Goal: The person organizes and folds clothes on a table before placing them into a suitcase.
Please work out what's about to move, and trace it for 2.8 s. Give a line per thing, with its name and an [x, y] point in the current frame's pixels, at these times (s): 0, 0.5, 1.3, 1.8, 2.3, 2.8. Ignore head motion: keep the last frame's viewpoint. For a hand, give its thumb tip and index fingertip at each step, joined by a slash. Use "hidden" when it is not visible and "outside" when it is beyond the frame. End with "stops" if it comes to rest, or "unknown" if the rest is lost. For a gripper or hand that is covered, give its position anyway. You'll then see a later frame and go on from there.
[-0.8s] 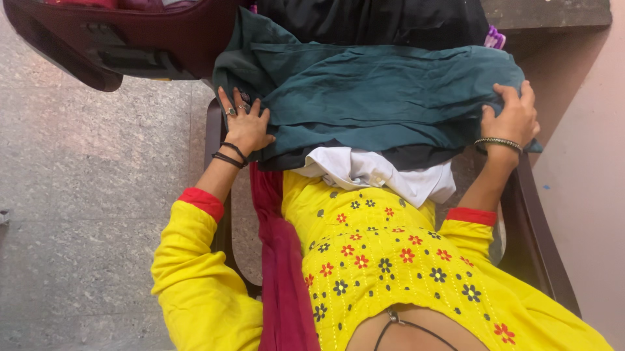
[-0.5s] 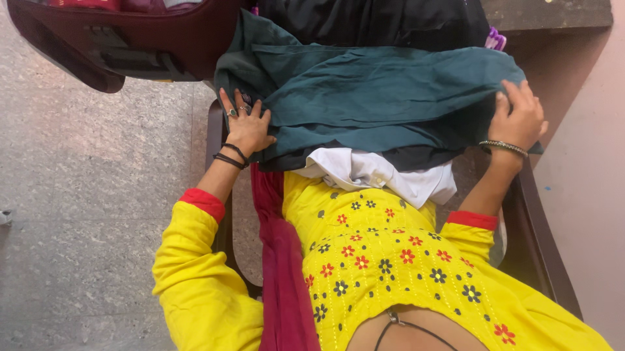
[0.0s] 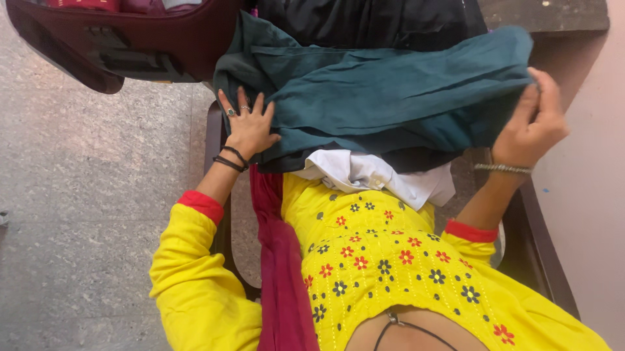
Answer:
teal shirt: [376, 95] [374, 104] [339, 100] [336, 105] [366, 104] [369, 101]
left hand: [279, 140]/[272, 103] [327, 140]/[336, 98] [135, 65]/[140, 63] [74, 112]/[66, 113] [263, 146]/[259, 111] [261, 147]/[257, 130]
right hand: [534, 87]/[535, 68] [344, 160]/[335, 138] [390, 107]/[389, 83] [409, 110]/[411, 100] [402, 124]/[399, 109] [468, 109]/[460, 86]

